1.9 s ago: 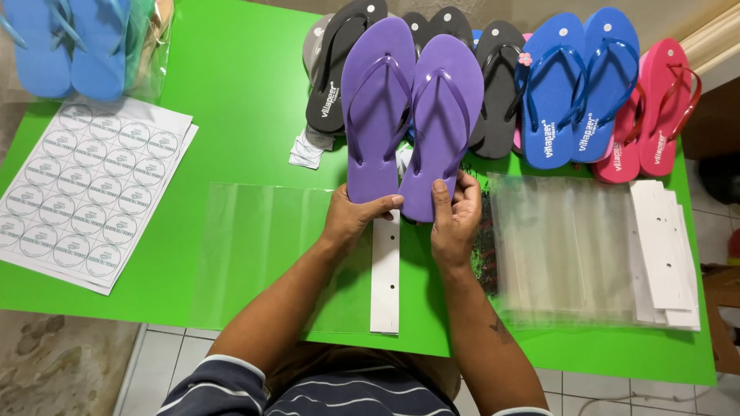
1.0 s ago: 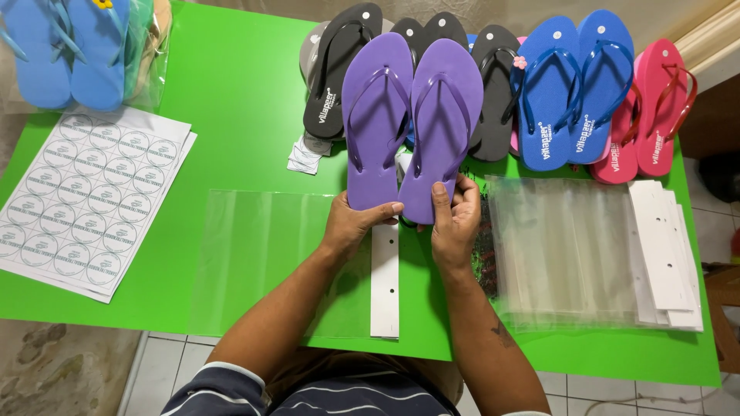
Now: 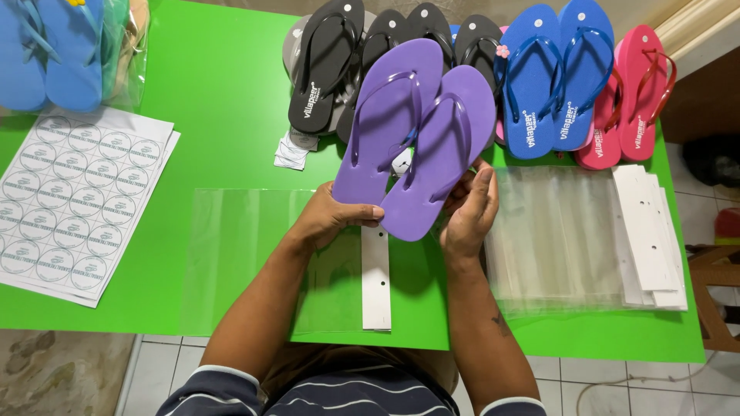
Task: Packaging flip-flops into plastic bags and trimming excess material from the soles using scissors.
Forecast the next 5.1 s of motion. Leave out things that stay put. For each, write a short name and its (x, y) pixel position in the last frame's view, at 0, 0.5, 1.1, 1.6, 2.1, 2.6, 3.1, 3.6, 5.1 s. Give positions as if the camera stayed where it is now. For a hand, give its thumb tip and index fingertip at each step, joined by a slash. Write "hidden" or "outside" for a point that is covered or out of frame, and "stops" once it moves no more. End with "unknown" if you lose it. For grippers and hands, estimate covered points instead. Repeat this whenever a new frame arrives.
pair of purple flip-flops: (416, 136) (433, 192) (432, 213) (419, 176) (411, 179) (406, 169) (411, 177) (418, 181) (460, 150)
left hand: (385, 215)/(376, 197) (379, 247)/(378, 226) (372, 259)/(368, 242) (349, 163)/(355, 172) (346, 160)/(341, 168) (335, 151)/(335, 163) (347, 159)/(342, 170) (349, 162)/(344, 170) (395, 259)/(366, 236)
right hand: (492, 174)/(469, 159) (523, 153)/(507, 152) (482, 180)/(483, 189) (483, 165)/(480, 179) (481, 167)/(478, 164) (467, 177)/(475, 154) (483, 166)/(475, 169) (483, 165)/(479, 166) (519, 159)/(517, 165)

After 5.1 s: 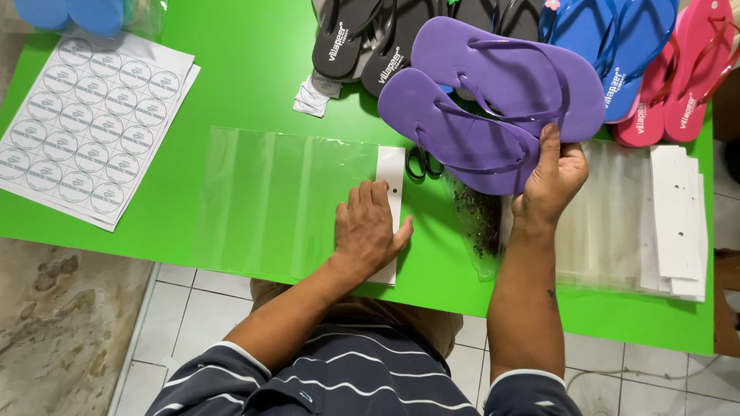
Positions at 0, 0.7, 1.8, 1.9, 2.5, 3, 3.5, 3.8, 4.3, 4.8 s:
pair of purple flip-flops: (491, 106) (475, 207) (422, 227) (406, 227) (365, 221) (355, 215) (346, 214) (342, 212) (322, 197) (311, 200)
clear plastic bag with white header: (301, 206) (292, 206) (294, 195) (293, 199) (281, 192) (281, 193) (297, 193) (301, 186) (304, 200) (307, 207)
left hand: (410, 217)/(382, 190) (380, 208)/(365, 175) (381, 213)/(389, 179) (378, 212)/(385, 179) (377, 213)/(382, 192) (385, 222)/(391, 191) (371, 272)/(366, 231) (348, 287)/(343, 248) (357, 298)/(376, 285) (380, 303)/(399, 291)
right hand: (555, 120)/(551, 128) (539, 188)/(531, 187) (466, 226)/(476, 223) (449, 239)/(460, 231) (419, 240)/(438, 220) (411, 246)/(432, 221) (409, 239)/(411, 220) (407, 241)/(410, 223) (385, 240)/(396, 215) (376, 255)/(391, 215)

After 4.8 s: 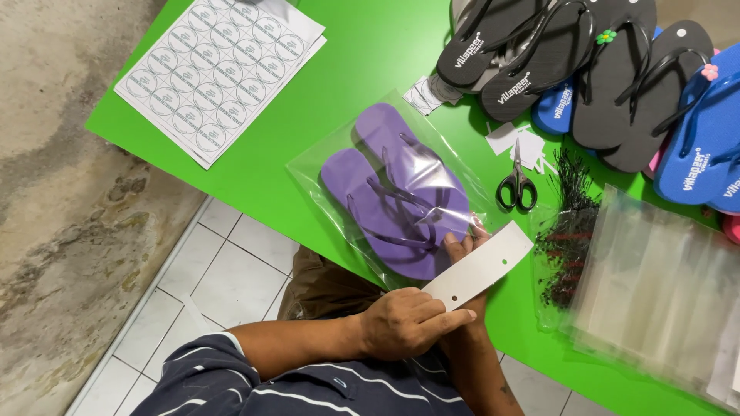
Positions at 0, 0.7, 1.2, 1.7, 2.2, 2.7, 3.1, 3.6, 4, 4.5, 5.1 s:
left hand: (448, 317)/(472, 311) (449, 310)/(476, 309) (450, 321)/(472, 317) (363, 158)/(338, 132) (326, 148)/(326, 131) (342, 153)/(333, 135) (349, 152)/(337, 129) (370, 151)/(377, 130) (370, 151)/(374, 128) (355, 90)/(351, 102) (378, 100)/(372, 92)
right hand: (446, 267)/(468, 232) (417, 274)/(467, 217) (425, 267)/(472, 217) (453, 245)/(483, 220) (441, 252)/(479, 225) (454, 245)/(486, 223) (448, 241)/(482, 222) (441, 239)/(444, 217) (416, 256)/(444, 219) (439, 249)/(470, 218) (440, 246)/(467, 218)

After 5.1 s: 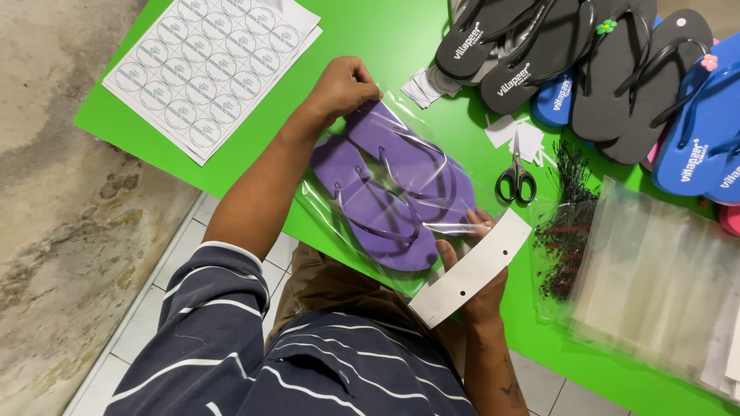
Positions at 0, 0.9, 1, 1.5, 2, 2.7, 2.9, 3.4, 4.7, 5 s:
pair of purple flip-flops: (393, 187) (385, 199) (387, 196) (386, 194) (397, 197) (390, 193) (392, 192) (384, 180) (363, 158) (363, 158)
clear plastic bag with white header: (409, 202) (402, 214) (403, 210) (404, 209) (414, 208) (409, 208) (409, 207) (402, 194) (378, 172) (378, 172)
left hand: (377, 96)/(371, 87) (336, 146)/(328, 142) (340, 143)/(331, 136) (332, 113)/(330, 108) (386, 159)/(392, 116) (378, 95)/(360, 93) (388, 88)/(371, 98) (370, 71)/(357, 85) (297, 111)/(282, 103) (285, 124)/(260, 108)
right hand: (442, 244)/(469, 216) (436, 240)/(468, 209) (435, 239)/(467, 208) (446, 237)/(465, 210) (446, 242)/(464, 215) (513, 249)/(505, 227) (549, 228)/(524, 231) (529, 215)/(515, 229) (454, 258)/(449, 265) (451, 264)/(447, 277)

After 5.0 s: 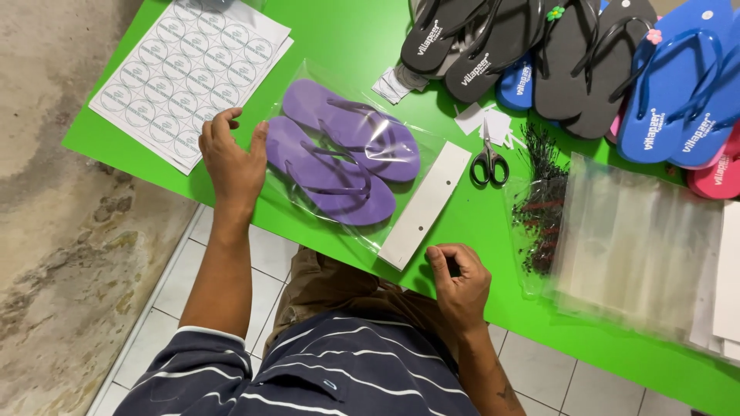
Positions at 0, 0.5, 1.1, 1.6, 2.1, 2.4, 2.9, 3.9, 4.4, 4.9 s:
small square paper logo label: hidden hidden hidden hidden hidden (442, 90) (479, 201) (444, 176) stops
left hand: (262, 126)/(238, 114) (388, 83)/(383, 72) (401, 91)/(394, 99) (423, 105)/(399, 109) (420, 86)/(405, 105) (426, 87)/(428, 96) (460, 215)/(461, 218) (441, 190)/(428, 165) stops
right hand: (432, 245)/(430, 259) (434, 250)/(431, 258) (435, 247)/(434, 255) (437, 247)/(435, 256) (437, 248)/(436, 257) (438, 247)/(436, 257) (503, 224)/(477, 217) (480, 178)/(461, 187) (465, 181)/(459, 192) (467, 182)/(458, 194)

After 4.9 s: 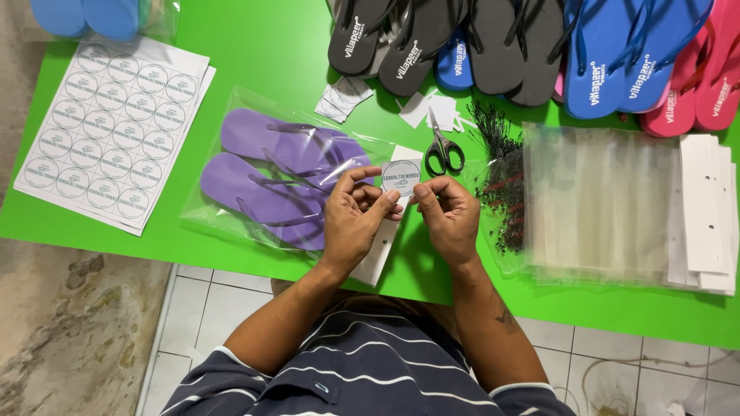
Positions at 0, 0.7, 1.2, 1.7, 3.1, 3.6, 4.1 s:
small square paper logo label: (400, 178) (411, 191) (408, 194) (411, 200) (350, 199) stops
left hand: (397, 193)/(382, 169) (405, 204)/(391, 180) (396, 192)/(395, 171) (387, 223)/(380, 210) (376, 264)/(381, 262) (388, 268)/(385, 261) (374, 277)/(383, 247)
right hand: (420, 184)/(415, 196) (431, 183)/(426, 185) (415, 189)/(417, 194) (418, 190)/(423, 196) (353, 201)/(369, 204) (374, 202)/(382, 204) (402, 171)/(410, 185)

